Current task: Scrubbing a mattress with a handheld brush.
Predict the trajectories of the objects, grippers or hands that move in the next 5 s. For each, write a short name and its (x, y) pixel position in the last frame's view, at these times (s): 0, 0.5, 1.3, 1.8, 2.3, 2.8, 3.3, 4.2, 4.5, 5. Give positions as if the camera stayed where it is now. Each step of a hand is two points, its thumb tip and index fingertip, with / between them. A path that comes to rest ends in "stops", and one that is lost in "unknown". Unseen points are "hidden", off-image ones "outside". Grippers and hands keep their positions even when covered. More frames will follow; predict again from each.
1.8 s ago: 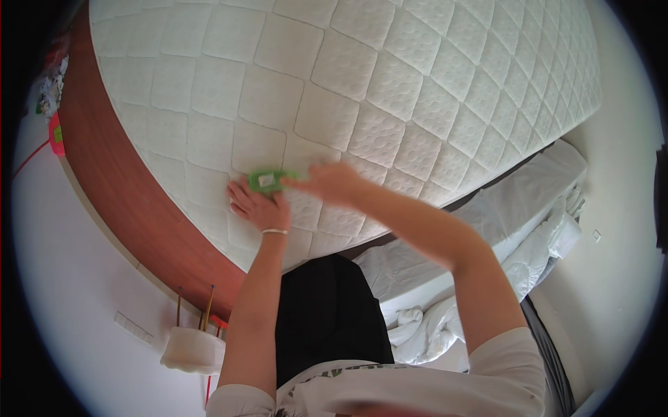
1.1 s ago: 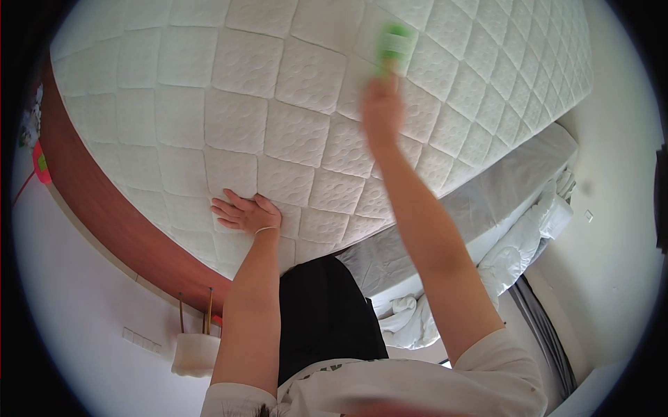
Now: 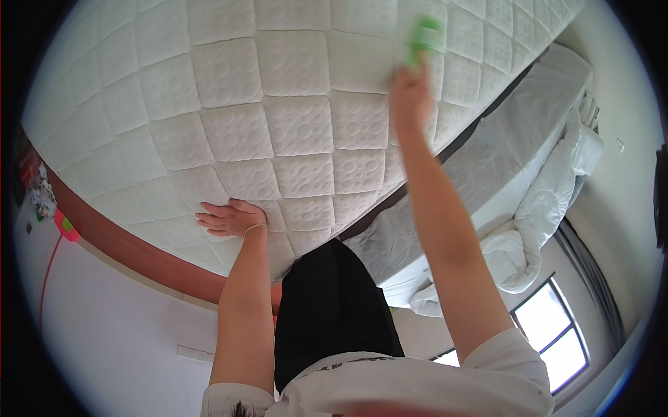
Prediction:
green handheld brush: (421, 51) (424, 65) (412, 137) (447, 131) (441, 123) (469, 100) (449, 117) (303, 243) (364, 163) (327, 175)
left hand: (230, 198)/(200, 205) (255, 187)/(220, 190) (314, 186)/(284, 176) (310, 186)/(281, 177) (317, 135)/(279, 167) (313, 138)/(283, 167) (333, 173)/(298, 170) (325, 245)/(320, 245) (375, 187)/(364, 188) (348, 187)/(342, 187)
right hand: (403, 68)/(411, 63) (409, 85)/(407, 92) (413, 163)/(417, 146) (442, 155)/(447, 144) (437, 146)/(434, 132) (465, 118)/(471, 103) (441, 136)/(449, 120) (324, 262)/(310, 246) (325, 261)/(308, 248) (331, 223)/(314, 212)

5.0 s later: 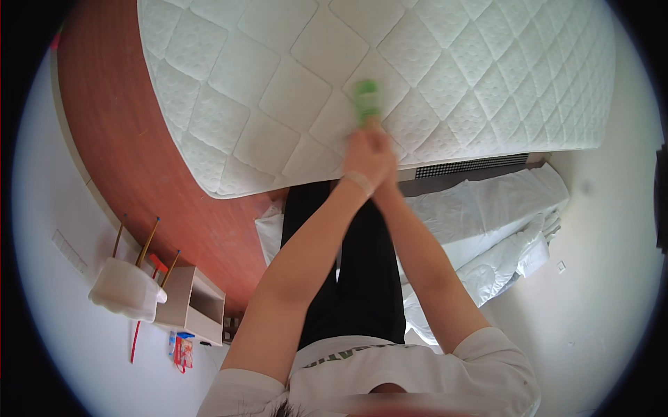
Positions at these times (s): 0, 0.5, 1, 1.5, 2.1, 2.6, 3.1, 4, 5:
green handheld brush: (368, 115) (469, 89) (527, 61) (547, 21) (478, 32) outside hidden hidden outside
left hand: (381, 137)/(368, 137) (388, 132)/(371, 99) (451, 2)/outside (432, 3)/outside (422, 19)/outside outside outside outside outside
right hand: (335, 163)/(327, 140) (462, 107)/(465, 98) (526, 76)/(522, 75) (544, 37)/(540, 37) (499, 43)/(486, 36) outside unknown

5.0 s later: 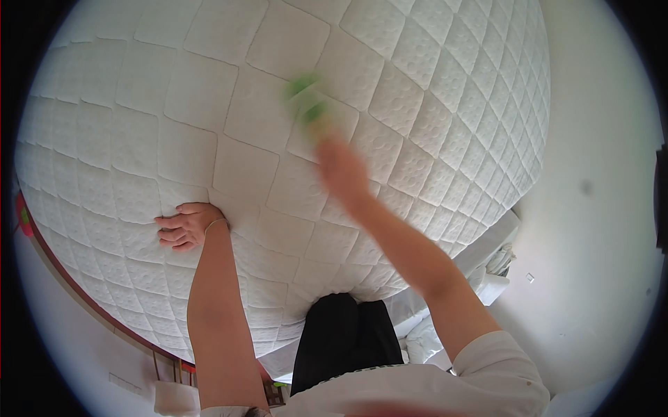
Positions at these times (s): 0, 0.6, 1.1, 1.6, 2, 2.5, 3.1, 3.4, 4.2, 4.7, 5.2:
green handheld brush: (317, 119) (362, 191) (417, 221) (443, 191) (405, 164) (400, 163) (374, 259) (416, 189) (448, 249) (420, 253) (395, 272)
left hand: (175, 208)/(155, 219) (171, 205)/(153, 217) (166, 207)/(151, 223) (350, 168)/(320, 168) (345, 168)/(315, 169) (324, 212)/(299, 201) (283, 231)/(254, 235) (285, 228)/(256, 232) (270, 223)/(242, 221) (273, 218)/(245, 214) (267, 212)/(240, 209)
right hand: (329, 161)/(329, 155) (384, 196)/(379, 177) (413, 228)/(415, 216) (441, 200)/(442, 187) (413, 184)/(409, 166) (407, 185)/(401, 166) (388, 260)/(377, 253) (405, 220)/(406, 206) (432, 255)/(432, 251) (396, 266)/(399, 259) (396, 285)/(399, 276)

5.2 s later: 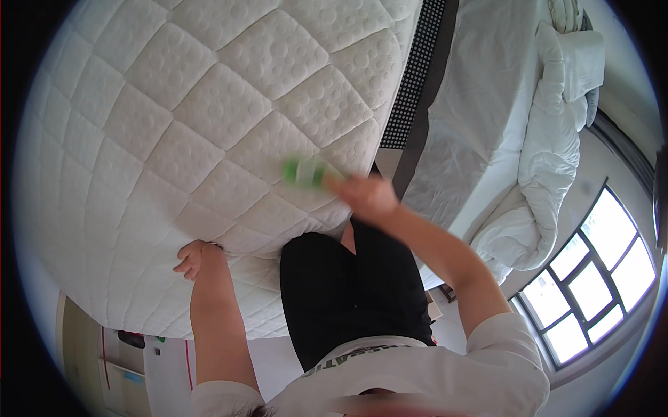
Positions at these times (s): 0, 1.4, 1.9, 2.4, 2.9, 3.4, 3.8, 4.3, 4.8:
green handheld brush: (324, 178) (380, 165) (378, 84) (305, 16) outside outside (392, 13) outside outside
left hand: (177, 248)/(173, 257) (254, 85)/(214, 97) (259, 84)/(218, 97) (321, 17)/(316, 18) outside outside outside/(382, 2) (327, 3)/outside outside
right hand: (353, 188)/(336, 178) (404, 151)/(387, 146) (396, 101)/(387, 78) (363, 73)/(367, 27) (400, 41)/(375, 50) (394, 42)/(368, 55) (391, 42)/(367, 54) (395, 46)/(373, 58) (405, 45)/(384, 60)

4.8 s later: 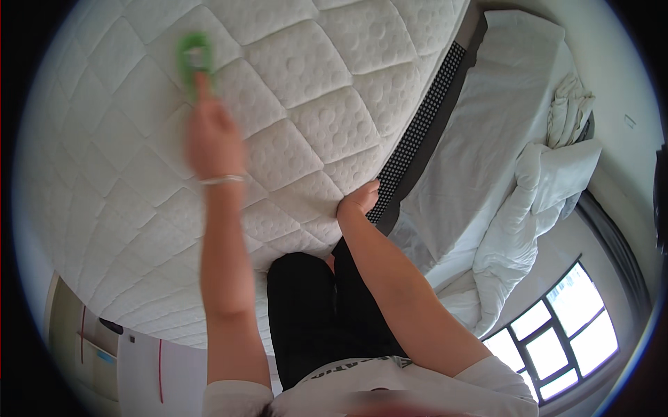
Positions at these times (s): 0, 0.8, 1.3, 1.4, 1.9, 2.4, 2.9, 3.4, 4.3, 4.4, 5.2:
green handheld brush: (199, 77) (158, 91) (291, 65) (371, 114) outside (134, 123) (178, 112) (295, 195) (195, 224) (183, 239) (132, 234)
left hand: (279, 128)/(279, 115) (212, 115)/(206, 97) (288, 114)/(285, 78) (332, 129)/(354, 97) (272, 50)/(276, 29) (211, 113)/(201, 95) (220, 137)/(205, 113) (266, 200)/(264, 183) (223, 240)/(220, 231) (216, 239)/(212, 230) (159, 227)/(142, 220)
right hand: (377, 181)/(360, 183) (382, 180)/(369, 180) (420, 109)/(406, 107) (423, 104)/(403, 104) (423, 110)/(403, 114) (426, 106)/(406, 113) (430, 102)/(412, 104) (429, 96)/(414, 98) (432, 88)/(425, 85) (438, 83)/(441, 83) (185, 39)/(193, 10)

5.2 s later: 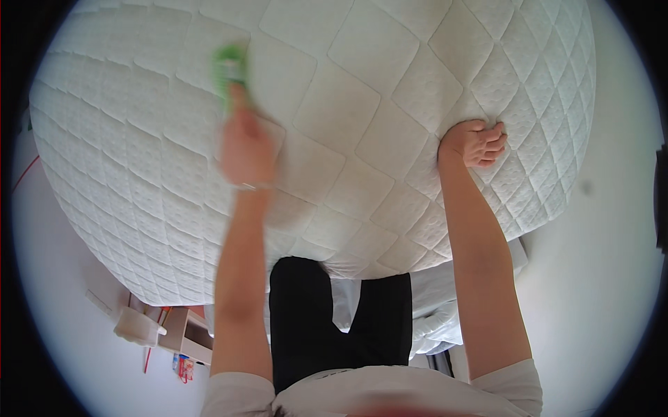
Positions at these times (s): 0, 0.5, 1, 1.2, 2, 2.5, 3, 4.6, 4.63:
green handheld brush: (234, 87) (389, 152) (326, 30) (391, 55) (456, 67) (453, 65) (349, 3) (308, 66) (308, 66)
left hand: (279, 133)/(274, 101) (356, 147)/(362, 128) (351, 77)/(364, 54) (361, 68)/(363, 47) (430, 68)/(445, 46) (425, 67)/(448, 43) (334, 39)/(345, 14) (178, 108)/(147, 120) (179, 108)/(148, 122)
right hand: (485, 124)/(502, 125) (479, 126)/(499, 128) (474, 126)/(495, 129) (474, 127)/(495, 129) (469, 126)/(491, 129) (472, 125)/(493, 129) (478, 128)/(497, 132) (399, 90)/(427, 71) (347, 81)/(380, 55)

